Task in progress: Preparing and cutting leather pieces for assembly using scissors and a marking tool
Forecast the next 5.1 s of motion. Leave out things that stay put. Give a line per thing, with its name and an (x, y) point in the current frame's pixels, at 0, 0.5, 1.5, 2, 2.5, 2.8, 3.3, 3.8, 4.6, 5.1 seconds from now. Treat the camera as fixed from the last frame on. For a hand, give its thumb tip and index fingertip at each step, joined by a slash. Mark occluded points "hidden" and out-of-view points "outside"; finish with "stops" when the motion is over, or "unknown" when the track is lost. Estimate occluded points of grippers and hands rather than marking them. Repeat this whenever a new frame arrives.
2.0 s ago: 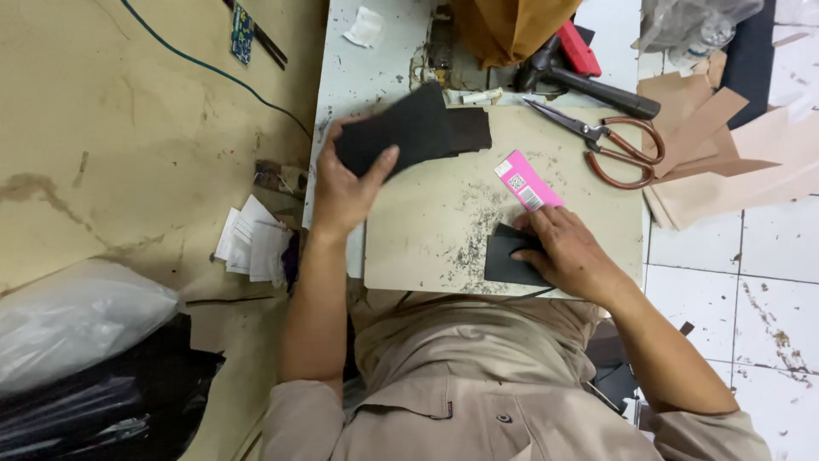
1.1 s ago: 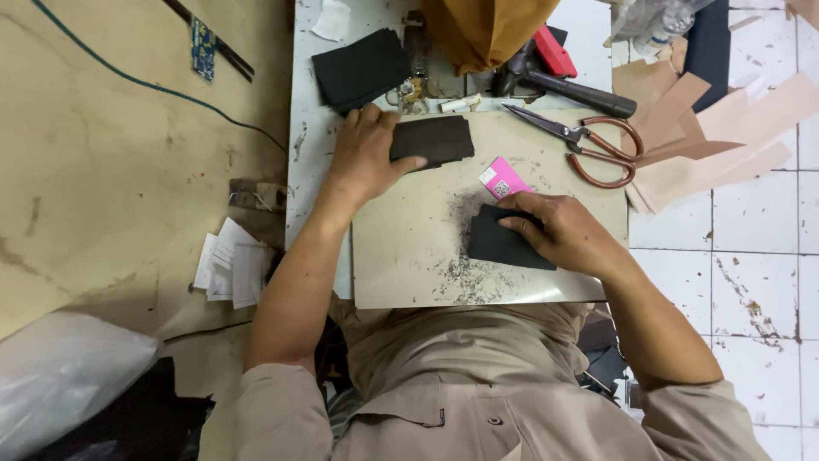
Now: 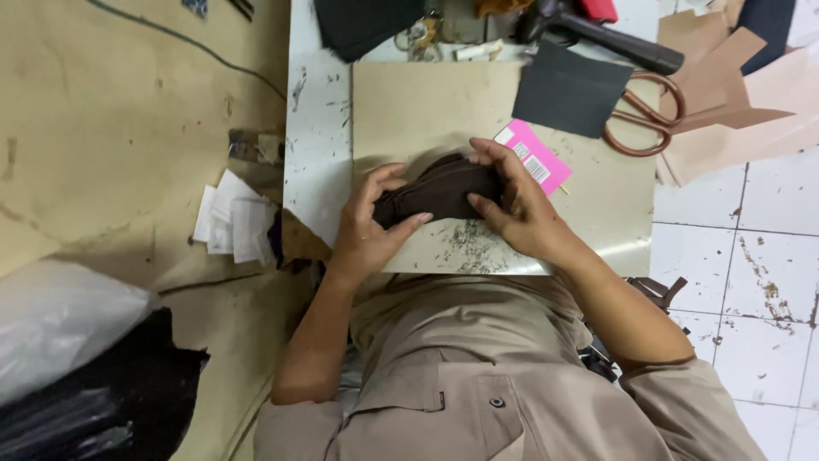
stack of brown leather pieces: (439, 193) (442, 202) (442, 207) (448, 207) (446, 205) (399, 183) (395, 185) stops
pink card template: (534, 156) (534, 156) (534, 156) (534, 156) (534, 156) (534, 156) (534, 156) (534, 156) (517, 155) (590, 171)
thin marking stick: (564, 191) (564, 191) (564, 191) (564, 191) (549, 195) (540, 197) (526, 200) (517, 208) (552, 174) (643, 176)
left hand: (428, 218)/(402, 166) (438, 218)/(439, 183) (428, 238)/(416, 181) (434, 239)/(419, 192) (433, 237)/(425, 183) (393, 214)/(379, 168) (445, 200)/(415, 153) (443, 194)/(415, 158) (430, 176)/(428, 169) (474, 234)/(465, 231)
right hand: (473, 202)/(474, 141) (468, 217)/(478, 137) (470, 224)/(469, 174) (470, 223)/(475, 172) (559, 202)/(553, 174) (550, 198)/(548, 183) (569, 226)/(538, 199) (534, 226)/(533, 214) (529, 195)/(546, 161) (613, 184)/(620, 189)

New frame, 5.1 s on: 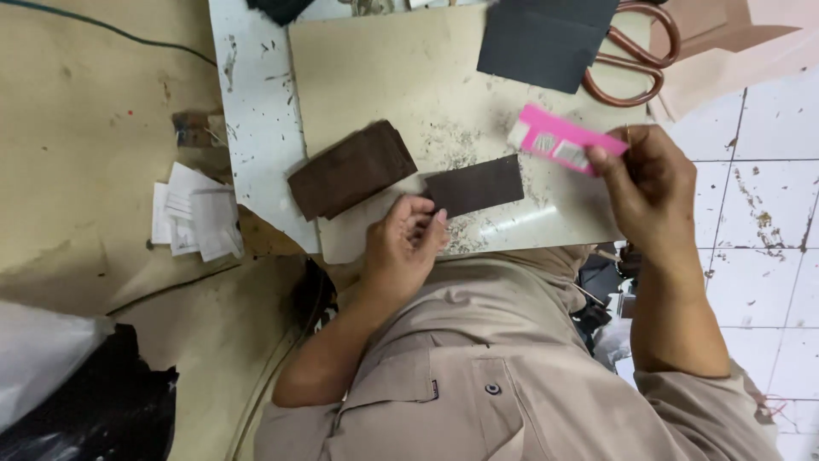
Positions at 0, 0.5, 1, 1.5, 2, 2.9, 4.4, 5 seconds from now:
pink card template: (566, 142) (470, 181) (469, 171) (472, 165) (466, 168) (472, 167) (462, 176) (455, 182)
thin marking stick: (628, 137) (575, 160) (529, 179) (526, 176) (520, 179) (525, 179) (513, 183) (454, 166)
left hand: (445, 218)/(436, 214) (441, 230)/(438, 206) (438, 228)/(440, 205) (440, 226)/(443, 203) (438, 227)/(440, 206) (439, 227)/(442, 204) (485, 224)/(475, 199) (508, 229)/(493, 195)
right hand: (595, 149)/(603, 153) (500, 180)/(505, 149) (502, 187)/(509, 173) (508, 179)/(504, 163) (506, 182)/(505, 168) (511, 180)/(503, 164) (506, 188)/(500, 182) (466, 162)/(463, 180)

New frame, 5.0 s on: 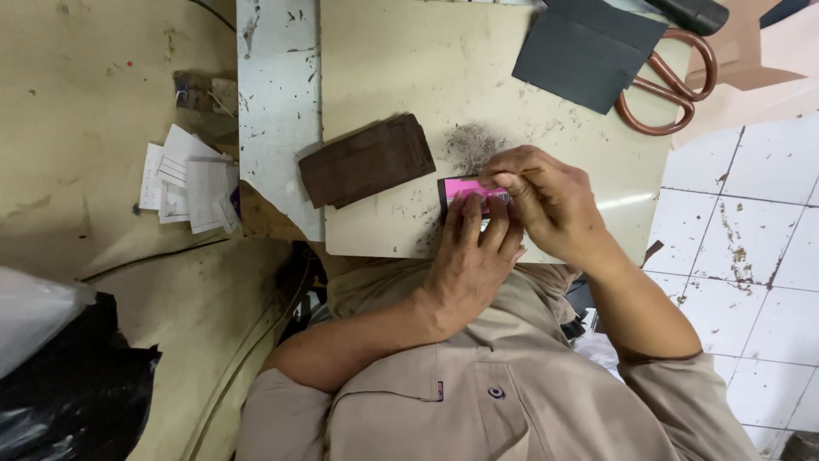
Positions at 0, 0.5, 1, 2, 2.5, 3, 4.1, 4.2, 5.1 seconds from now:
thin marking stick: (493, 178) (520, 174) (608, 181) (585, 195) (585, 197) (584, 197) (583, 197) (583, 197) (624, 172)
right hand: (500, 174)/(493, 191) (523, 149)/(580, 94) (586, 159)/(577, 157) (566, 178)/(558, 176) (566, 178)/(558, 176) (564, 177)/(559, 173) (567, 182)/(561, 173) (567, 182)/(560, 171) (594, 164)/(590, 155)

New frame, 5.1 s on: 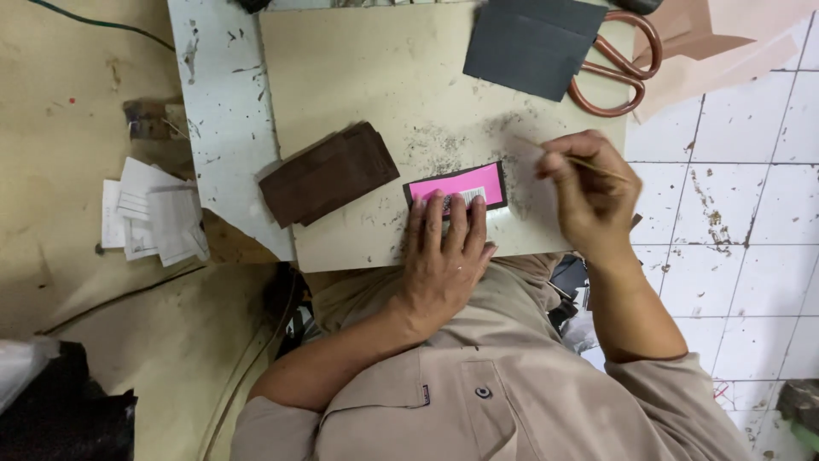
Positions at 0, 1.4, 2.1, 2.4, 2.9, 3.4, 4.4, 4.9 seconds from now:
thin marking stick: (576, 160) (466, 176) (503, 173) (477, 173) (502, 171) (491, 168) hidden hidden
left hand: (495, 242)/(480, 200) (491, 242)/(478, 202) (495, 243)/(480, 203) (494, 243)/(481, 203) (493, 243)/(481, 203) (495, 241)/(482, 202) (464, 215)/(449, 185) (461, 212)/(441, 187)
right hand: (546, 155)/(542, 147) (482, 180)/(481, 182) (512, 169)/(509, 174) (497, 176)/(494, 180) (514, 170)/(511, 174) (502, 172)/(502, 174) (560, 157)/(545, 167) (481, 208)/(492, 151)

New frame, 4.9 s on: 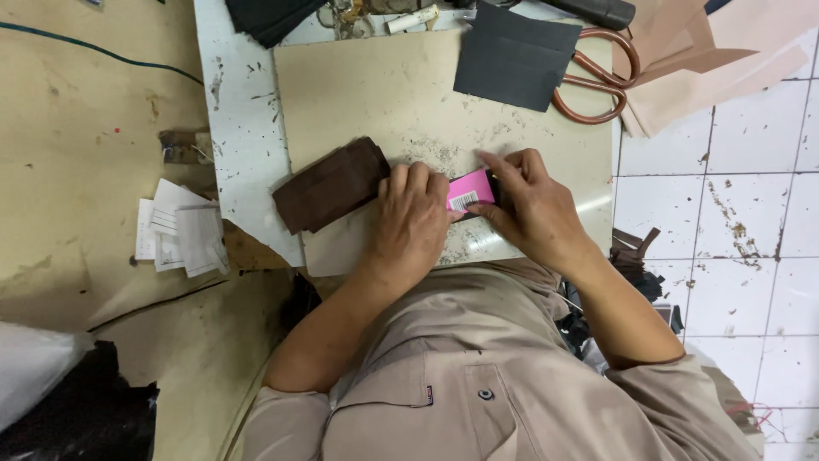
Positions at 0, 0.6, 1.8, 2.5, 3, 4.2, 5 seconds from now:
pink card template: (458, 195) (457, 200) (510, 151) (512, 150) (529, 162) (458, 207) (441, 201)
brown leather piece: (461, 196) (459, 191) (329, 79) stops
brown leather piece: hidden hidden hidden (314, 170) (362, 280) (438, 200) (440, 202)
left hand: (457, 214)/(437, 191) (447, 224)/(430, 188) (347, 196)/(297, 125) (303, 190)/(274, 174) (356, 335)/(367, 253) (413, 249)/(408, 221) (409, 246)/(409, 219)
right hand: (475, 209)/(482, 155) (475, 212)/(478, 172) (523, 164)/(549, 168) (537, 183)/(548, 181) (565, 175)/(570, 179) (489, 209)/(498, 179) (472, 202)/(479, 189)

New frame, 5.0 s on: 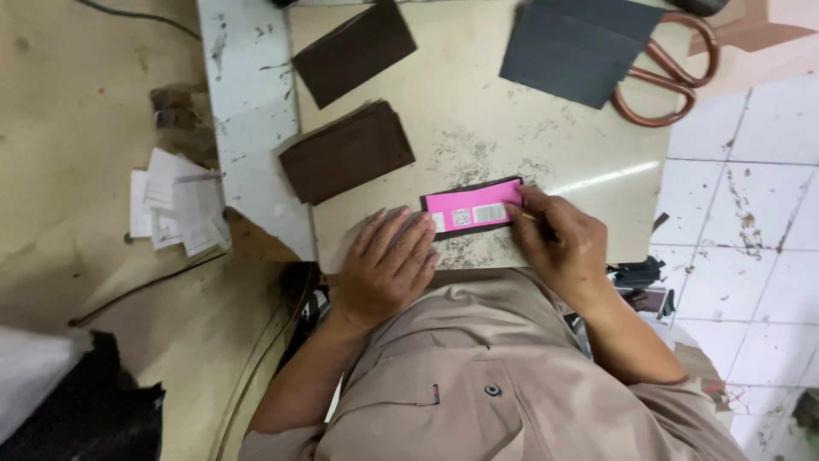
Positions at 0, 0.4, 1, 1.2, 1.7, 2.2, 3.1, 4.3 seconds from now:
thin marking stick: (531, 218) (528, 215) (527, 216) (528, 217) (527, 216) (527, 217) (540, 206) (488, 202)
left hand: (436, 255)/(438, 227) (436, 254)/(441, 224) (438, 257)/(439, 228) (435, 257)/(435, 230) (435, 257)/(436, 229) (438, 256)/(440, 227) (508, 252)/(493, 220) (509, 255)/(500, 221)
right hand: (508, 209)/(518, 197) (514, 207)/(512, 189) (507, 208)/(509, 194) (507, 208)/(504, 196) (508, 209)/(505, 197) (509, 208)/(508, 198) (549, 197)/(519, 205) (506, 210)/(497, 213)

